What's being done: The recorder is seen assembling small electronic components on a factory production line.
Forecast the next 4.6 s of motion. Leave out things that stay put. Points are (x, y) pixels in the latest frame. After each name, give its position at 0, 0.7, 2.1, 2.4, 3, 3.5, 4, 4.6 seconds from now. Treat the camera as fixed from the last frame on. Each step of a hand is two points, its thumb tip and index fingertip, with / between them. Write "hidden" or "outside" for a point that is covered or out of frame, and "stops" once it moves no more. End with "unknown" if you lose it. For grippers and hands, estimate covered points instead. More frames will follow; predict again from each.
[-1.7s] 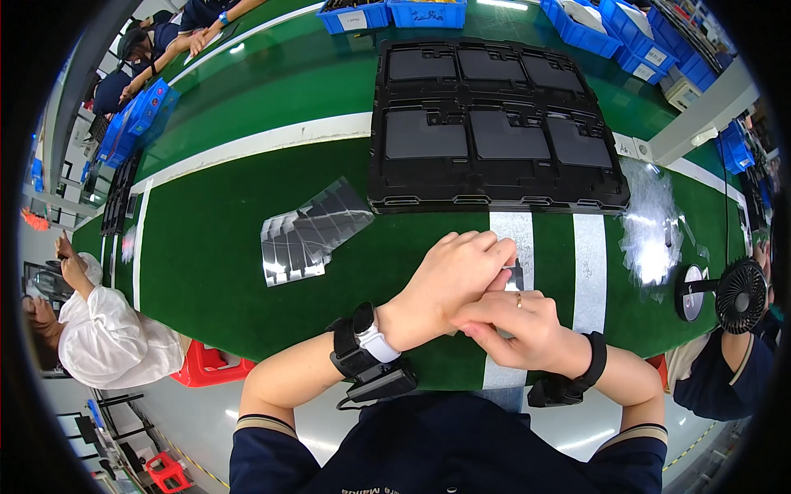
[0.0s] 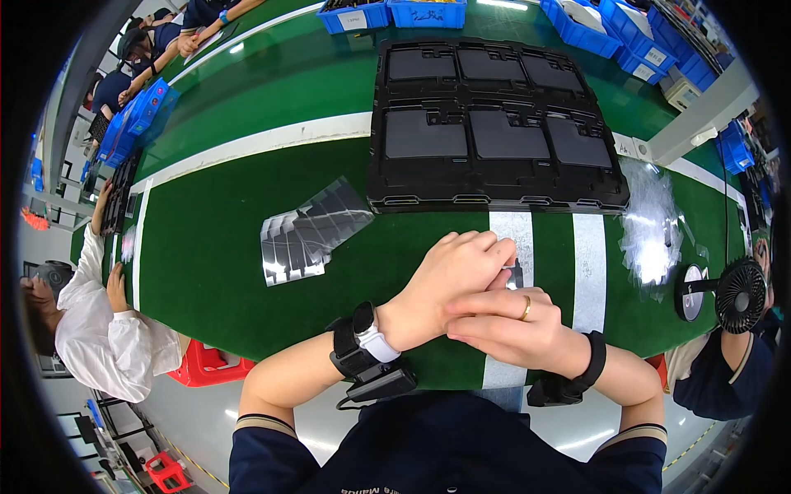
right hand: (457, 333)/(458, 325) (457, 325)/(457, 313) (473, 318)/(458, 313) stops

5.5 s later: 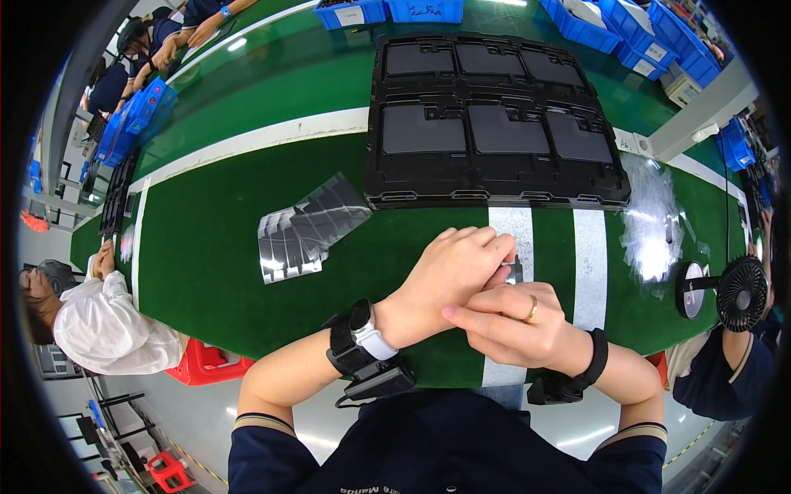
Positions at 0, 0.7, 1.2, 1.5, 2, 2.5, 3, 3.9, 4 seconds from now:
right hand: (475, 319)/(448, 315) (474, 320)/(446, 320) (481, 323)/(451, 319) (477, 323)/(447, 322) (478, 323)/(448, 323) (474, 325)/(447, 323) (471, 326)/(450, 320) (614, 153)/(612, 138) (616, 152)/(614, 139)

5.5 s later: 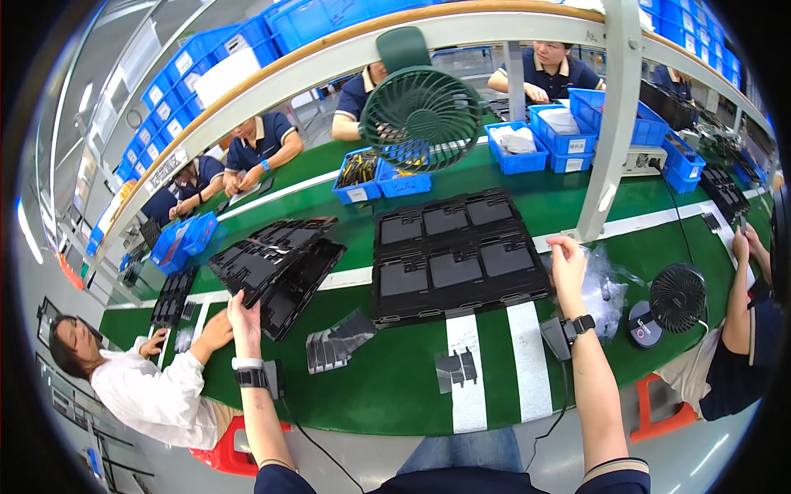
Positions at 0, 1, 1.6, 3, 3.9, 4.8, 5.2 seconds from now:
black six-slot plastic tray: (269, 253) (383, 274) (381, 264) (447, 244) stops
flat black battery pack: hidden (403, 314) (388, 305) (502, 252) (501, 257) (452, 322) (444, 325)
left hand: (237, 291)/(240, 287) (301, 315)/(307, 304) (398, 325)/(382, 305) (394, 327)/(406, 305) (454, 369)/(456, 351) (438, 327)/(436, 314) (438, 327)/(437, 317)
right hand: (554, 245)/(549, 242) (546, 246)/(540, 242) (547, 247)/(543, 243) (525, 269)/(527, 261) (516, 266)/(517, 241) (456, 334)/(453, 309) (459, 325)/(459, 313)

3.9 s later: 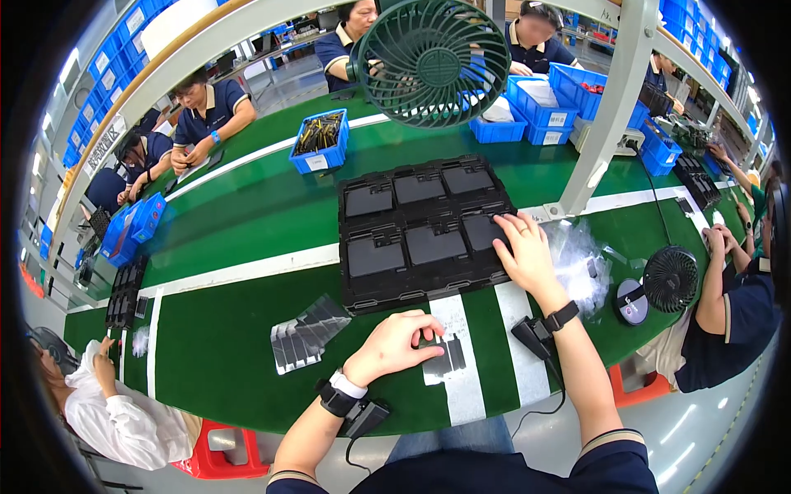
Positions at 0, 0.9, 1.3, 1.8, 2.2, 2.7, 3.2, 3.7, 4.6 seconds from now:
flat black battery pack: (489, 231) (440, 303) (432, 307) (434, 307) (442, 302) (450, 315) (470, 327) (500, 369) (491, 370)
left hand: (440, 353)/(441, 333) (422, 309)/(420, 294) (423, 309)/(422, 297) (421, 303)/(421, 296) (432, 307)/(430, 298) (428, 312)/(435, 310) (444, 331)/(450, 326) (443, 363)/(444, 346) (444, 365)/(444, 347)
right hand: (499, 240)/(501, 214) (443, 316)/(438, 289) (446, 306)/(446, 293) (447, 301)/(448, 291) (453, 306)/(443, 278) (458, 317)/(439, 285) (475, 337)/(463, 288) (511, 403)/(485, 360) (500, 406)/(476, 364)

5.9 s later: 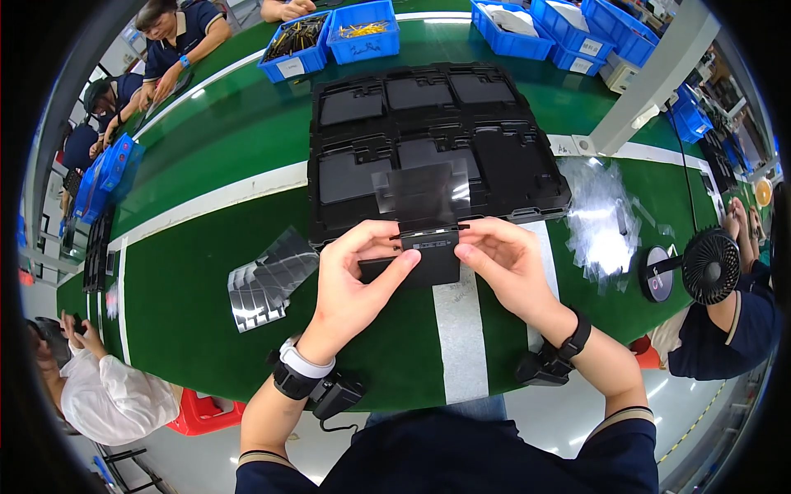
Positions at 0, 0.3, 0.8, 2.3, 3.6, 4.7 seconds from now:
flat black battery pack: (418, 264) (427, 271) (426, 270) (421, 271) (360, 254) (414, 269)
small clear film sheet with black stickers: (423, 200) (422, 206) (436, 224) (444, 251) (449, 229) (415, 323)
left hand: (416, 256)/(406, 229) (416, 265)/(399, 243) (421, 272)/(404, 250) (426, 275)/(417, 268) (385, 235)/(376, 229) (408, 247)/(398, 249)
right hand: (456, 254)/(452, 228) (468, 257)/(460, 233) (467, 251)/(470, 241) (445, 278)/(445, 263) (468, 263)/(471, 267) (454, 277)/(448, 240)

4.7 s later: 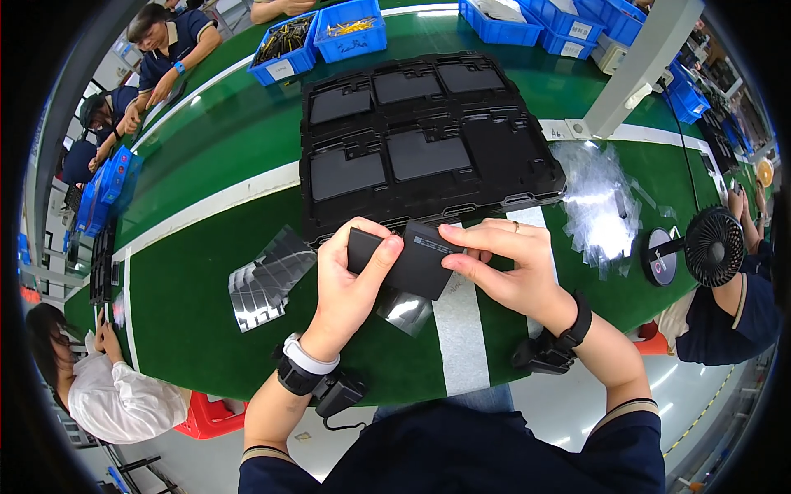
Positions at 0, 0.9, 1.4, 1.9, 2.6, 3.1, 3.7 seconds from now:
flat black battery pack: (405, 261) (402, 284) (439, 251) (444, 258) (506, 149) (503, 139) (503, 139)
small clear film sheet with black stickers: (405, 310) (405, 310) (405, 310) (405, 310) (413, 302) (422, 277) (433, 269)
left hand: (400, 239)/(392, 241) (407, 257)/(398, 264) (414, 254)/(425, 246) (417, 261)/(423, 256) (419, 302)/(430, 276) (431, 274)/(419, 254) (433, 272)/(429, 257)
right hand: (448, 267)/(440, 229) (453, 292)/(425, 274) (448, 246)/(443, 215) (452, 259)/(440, 205) (533, 143)/(544, 121) (479, 207)/(474, 180) (443, 259)/(445, 247)

